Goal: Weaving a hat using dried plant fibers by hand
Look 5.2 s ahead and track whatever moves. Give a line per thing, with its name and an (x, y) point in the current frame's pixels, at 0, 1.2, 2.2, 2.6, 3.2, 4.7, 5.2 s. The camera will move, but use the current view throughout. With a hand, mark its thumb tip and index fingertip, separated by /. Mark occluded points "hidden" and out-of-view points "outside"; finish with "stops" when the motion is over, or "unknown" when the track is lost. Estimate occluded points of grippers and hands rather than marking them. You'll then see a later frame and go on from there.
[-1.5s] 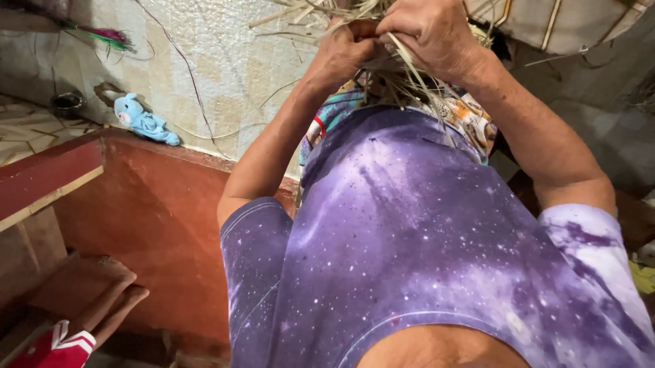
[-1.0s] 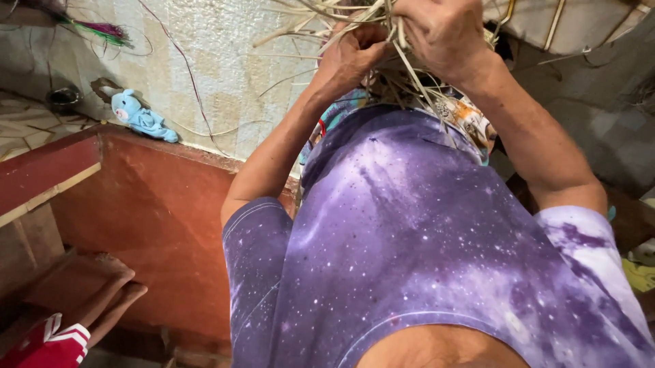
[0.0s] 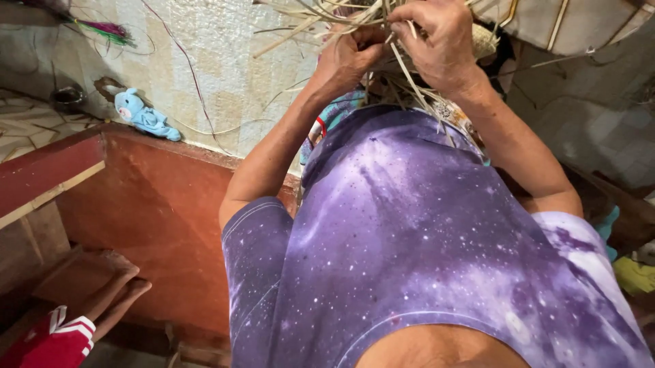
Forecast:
left hand: (386, 48)/(393, 51) (385, 40)/(379, 54) (385, 52)/(388, 49) (382, 39)/(386, 43) (377, 37)/(382, 39) (385, 39)/(392, 34) (383, 33)/(382, 41)
right hand: (391, 19)/(390, 21) (440, 16)/(444, 22) (391, 14)/(391, 26) (406, 19)/(389, 19) (389, 18)/(382, 23) (397, 18)/(391, 25) (380, 27)/(386, 26)

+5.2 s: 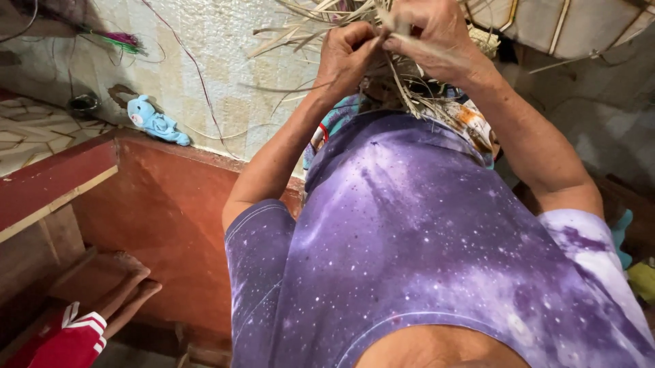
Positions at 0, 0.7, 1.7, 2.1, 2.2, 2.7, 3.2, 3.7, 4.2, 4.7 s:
partly woven straw hat with loose fiber strands: (401, 39) (405, 35) (414, 33) (406, 35) stops
left hand: (380, 40)/(380, 48) (387, 43)/(364, 58) (393, 44)/(392, 36) (382, 38)/(379, 29) (382, 41)/(378, 37) (385, 41)/(378, 40) (389, 39)/(373, 51) (379, 43)/(371, 47) (376, 61)/(373, 62) (376, 59)/(370, 61)
right hand: (377, 34)/(383, 34) (393, 65)/(398, 67) (399, 53)/(404, 45) (399, 36)/(388, 30) (401, 33)/(388, 28) (387, 42)/(396, 37) (416, 72)/(405, 44) (401, 33)/(396, 26) (392, 59)/(392, 47) (378, 50)/(377, 55)

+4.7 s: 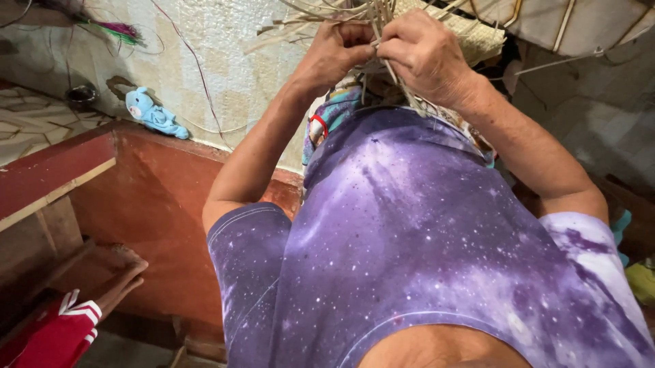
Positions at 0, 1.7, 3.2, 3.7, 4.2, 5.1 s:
partly woven straw hat with loose fiber strands: (407, 34) (401, 39) stops
left hand: (379, 54)/(372, 56) (380, 43)/(376, 54) (386, 46)/(380, 52) (375, 44)/(377, 43) (379, 44)/(372, 54) (382, 52)/(371, 60)
right hand: (380, 44)/(379, 49) (406, 22)/(395, 23) (382, 15)/(392, 31) (388, 18)/(373, 18) (378, 17)/(374, 29) (395, 17)/(382, 31)

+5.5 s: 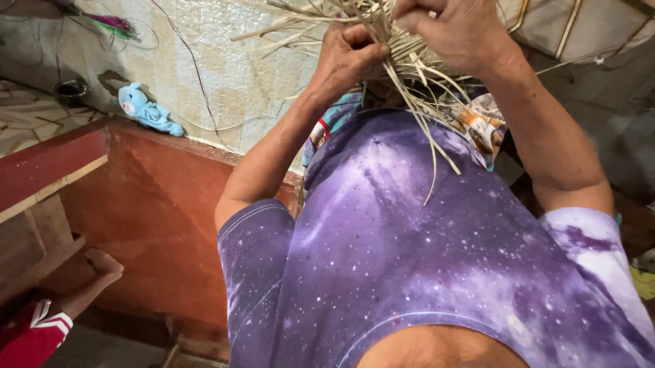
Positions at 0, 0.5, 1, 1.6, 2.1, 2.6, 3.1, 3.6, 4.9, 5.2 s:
left hand: (384, 50)/(383, 54) (387, 51)/(383, 56) (386, 48)/(382, 56) (389, 44)/(392, 47) (397, 46)/(379, 61) (397, 45)/(383, 61) (394, 48)/(392, 38) (387, 35)/(387, 28) (386, 31)/(352, 51) (382, 47)/(356, 56)
right hand: (403, 22)/(399, 23) (390, 28)/(381, 24) (400, 44)/(409, 48) (431, 31)/(421, 22) (410, 33)/(409, 37) (407, 31)/(419, 36) (404, 37)/(420, 44) (405, 37)/(392, 31) (399, 40)/(406, 14) (402, 54)/(405, 16)

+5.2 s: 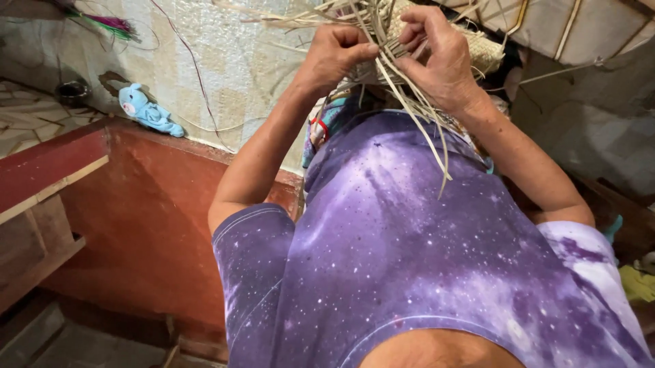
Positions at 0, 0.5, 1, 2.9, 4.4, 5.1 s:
left hand: (380, 49)/(355, 59) (377, 60)/(367, 70) (384, 64)/(375, 64) (376, 50)/(372, 64) (378, 51)/(376, 52) (379, 53)/(375, 62)
right hand: (400, 56)/(403, 20) (387, 56)/(399, 28) (378, 54)/(376, 58) (416, 43)/(410, 32) (385, 29)/(382, 32) (379, 25)/(372, 33)

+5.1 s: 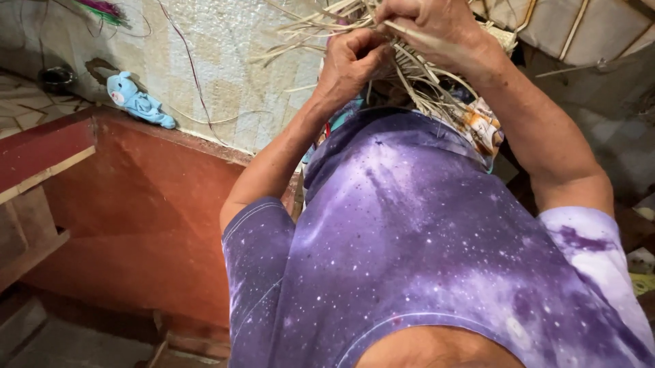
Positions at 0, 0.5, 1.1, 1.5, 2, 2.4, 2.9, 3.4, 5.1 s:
left hand: (388, 48)/(383, 57) (389, 42)/(378, 55) (393, 43)/(373, 58) (395, 53)/(394, 60) (393, 54)/(399, 57) (389, 43)/(376, 61) (399, 46)/(385, 65) (394, 41)/(389, 35) (381, 70)/(367, 76)
right hand: (388, 18)/(381, 27) (411, 36)/(407, 23) (397, 39)/(399, 40) unknown

